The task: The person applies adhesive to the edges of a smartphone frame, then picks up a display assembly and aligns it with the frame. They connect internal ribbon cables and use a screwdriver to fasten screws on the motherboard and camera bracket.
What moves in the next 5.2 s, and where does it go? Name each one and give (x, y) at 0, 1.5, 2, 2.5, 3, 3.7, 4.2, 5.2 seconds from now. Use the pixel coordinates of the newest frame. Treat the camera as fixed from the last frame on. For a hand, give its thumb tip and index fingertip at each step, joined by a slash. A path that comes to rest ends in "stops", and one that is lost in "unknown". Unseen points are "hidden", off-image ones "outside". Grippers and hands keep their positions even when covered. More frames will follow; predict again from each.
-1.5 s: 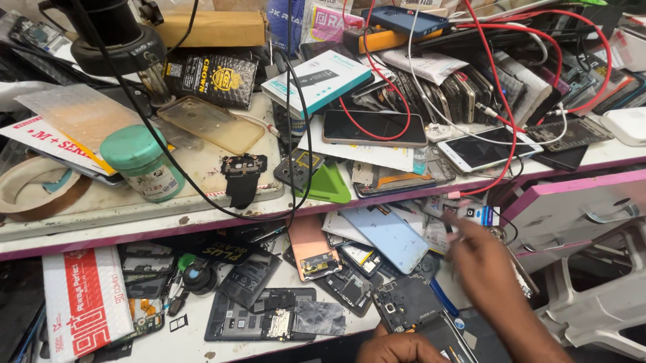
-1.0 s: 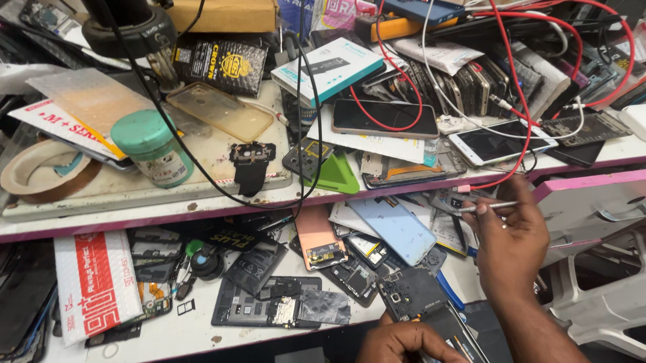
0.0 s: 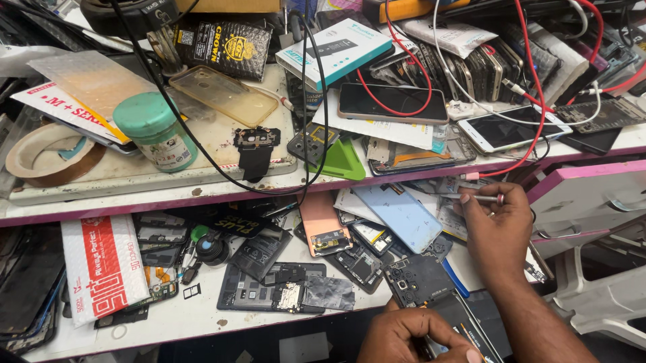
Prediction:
opened black smartphone with exposed battery: (442, 315) (440, 317) (465, 327) (473, 334) (470, 332) (466, 329) (471, 335) (456, 335)
silver precision screwdriver with red cap: (472, 198) (529, 200) (536, 277) (527, 283) (519, 296) (518, 320) (521, 311) (494, 306)
left hand: (473, 356)/(457, 355) (468, 342)/(459, 339) outside outside outside outside outside outside/(483, 361)
right hand: (465, 195)/(480, 190) (533, 203)/(593, 179) (547, 288)/(590, 221) (529, 288)/(581, 231) (520, 312)/(568, 257) (509, 305)/(523, 266) (495, 331)/(515, 283) (474, 319)/(472, 277)

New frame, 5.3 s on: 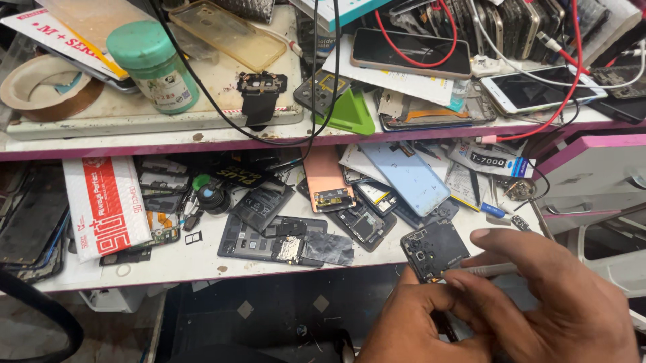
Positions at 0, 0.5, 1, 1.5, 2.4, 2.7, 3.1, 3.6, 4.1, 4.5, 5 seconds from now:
opened black smartphone with exposed battery: (459, 295) (458, 277) (460, 278) (439, 288) (436, 299) (434, 299) (428, 300) (423, 301) stops
silver precision screwdriver with red cap: (502, 268) (582, 284) (572, 275) (560, 259) (530, 241) (516, 239) (513, 243) (501, 245) (496, 238) (489, 236) (580, 227)
left hand: (493, 337)/(484, 321) (492, 310)/(477, 297) (491, 311)/(474, 296) (467, 294)/(453, 284) (455, 294)/(381, 199) (452, 294)/(375, 200) (446, 291)/(364, 207) (437, 294)/(366, 214) (437, 291)/(365, 211) (431, 291)/(360, 215) (433, 287)/(381, 220)
right hand: (467, 278)/(483, 230) (608, 282)/(579, 274) (577, 279)/(563, 258) (526, 264)/(524, 254) (512, 249)/(600, 192) (502, 251)/(569, 193) (503, 249)/(535, 216) (488, 241)/(515, 224) (475, 249)/(500, 215) (464, 246)/(497, 206) (540, 236)/(544, 223)

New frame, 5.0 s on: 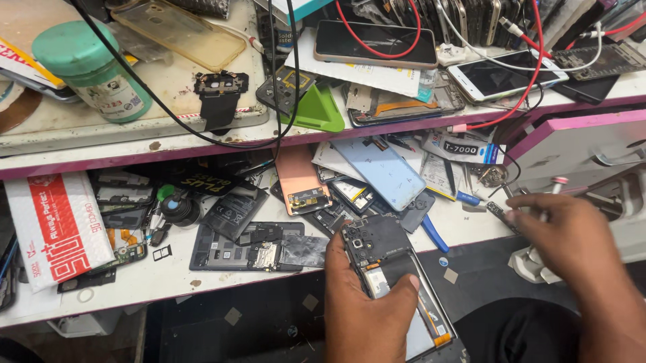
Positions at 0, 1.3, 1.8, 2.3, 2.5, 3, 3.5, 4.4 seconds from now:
opened black smartphone with exposed battery: (402, 295) (401, 289) (420, 306) (421, 305) (423, 305) (414, 298) (416, 299) (436, 313)
silver precision screwdriver with red cap: (549, 206) (545, 189) (454, 213) (454, 215) (507, 201) (483, 213) (478, 216) (469, 208)
left hand: (412, 279)/(358, 215) (405, 275)/(330, 220) (433, 289)/(358, 220) (429, 286)/(362, 221) (427, 282)/(364, 223) (415, 278)/(355, 219) (415, 279)/(357, 222) (442, 296)/(415, 240)
right hand: (513, 217)/(516, 204) (507, 195)/(509, 193) (427, 256)/(427, 247) (433, 255)/(420, 239) (478, 230)/(472, 180) (462, 232)/(551, 145) (453, 237)/(525, 150) (453, 220)/(499, 159)

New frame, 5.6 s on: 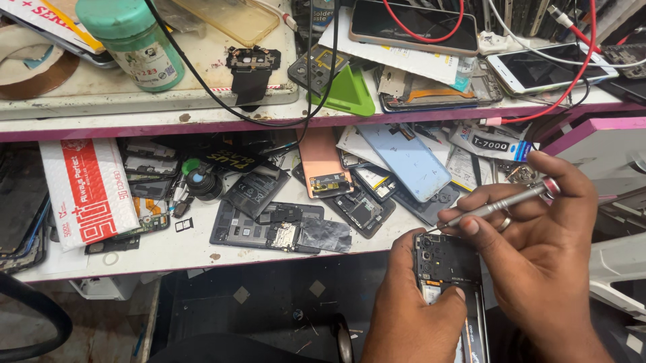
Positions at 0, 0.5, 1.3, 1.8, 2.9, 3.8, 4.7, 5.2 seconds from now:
opened black smartphone with exposed battery: (450, 308) (455, 313) (457, 316) (451, 313) (426, 294) stops
silver precision screwdriver with red cap: (492, 208) (487, 231) (490, 224) (488, 222) (493, 215) (525, 195) stops
left hand: (459, 289)/(426, 231) (460, 296)/(427, 239) (462, 302)/(431, 245) (457, 295)/(430, 242) (431, 267)/(399, 210) (435, 272)/(408, 216) stops
right hand: (471, 225)/(531, 159) (474, 246)/(490, 204) (468, 232)/(492, 202) (460, 232)/(487, 201) (473, 230)/(531, 153) (503, 199)/(578, 152) (498, 200)/(571, 152) (503, 198)/(582, 146)

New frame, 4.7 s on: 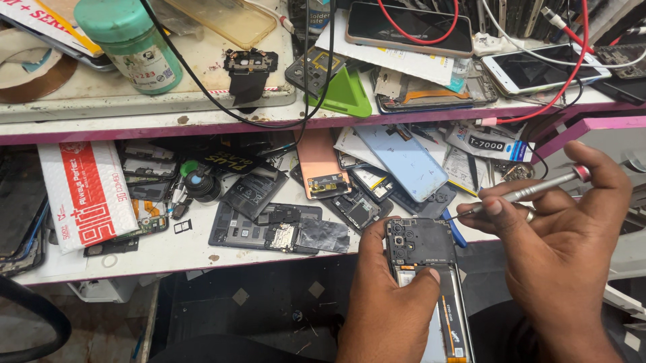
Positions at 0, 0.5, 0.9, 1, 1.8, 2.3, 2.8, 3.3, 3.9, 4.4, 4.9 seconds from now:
silver precision screwdriver with red cap: (519, 196) (524, 195) (520, 195) (517, 196) (504, 215) (491, 208) (485, 212) (521, 202) (476, 220) stops
left hand: (432, 272)/(407, 220) (430, 272)/(406, 220) (430, 270)/(403, 221) (429, 272)/(403, 222) (431, 273)/(403, 225) (429, 276)/(404, 226) (432, 279)/(405, 229) (424, 266)/(392, 212) stops
right hand: (494, 199)/(565, 151) (499, 198)/(576, 146) (495, 201)/(567, 147) (487, 209)/(557, 149) (486, 215)/(516, 191) (471, 226)/(487, 178) (459, 231)/(475, 171) (494, 217)/(576, 138) (463, 237)/(508, 154) (461, 233)/(508, 156) (463, 230)/(509, 155)

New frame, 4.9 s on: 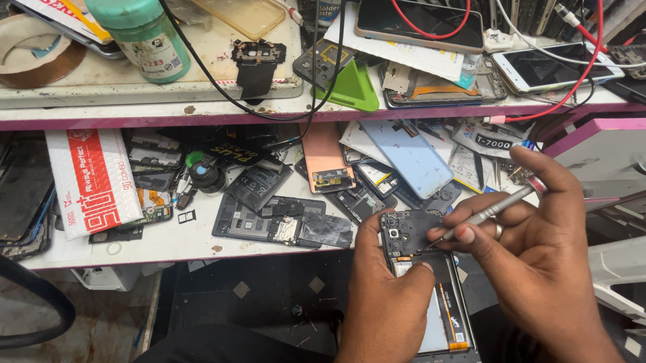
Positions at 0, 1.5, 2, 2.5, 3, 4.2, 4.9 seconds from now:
silver precision screwdriver with red cap: (483, 216) (499, 209) (490, 215) (481, 219) (472, 235) (464, 230) hidden
left hand: (425, 267)/(396, 208) (442, 251)/(434, 248) (445, 258)/(427, 228) (433, 263)/(389, 194) (425, 272)/(385, 197) (417, 274)/(369, 199) (423, 267)/(367, 193)
right hand: (469, 229)/(518, 154) (486, 213)/(539, 149) (476, 225)/(540, 143) (461, 235)/(525, 154) (445, 262)/(466, 220) (442, 243)/(456, 222) (494, 334)/(543, 276)

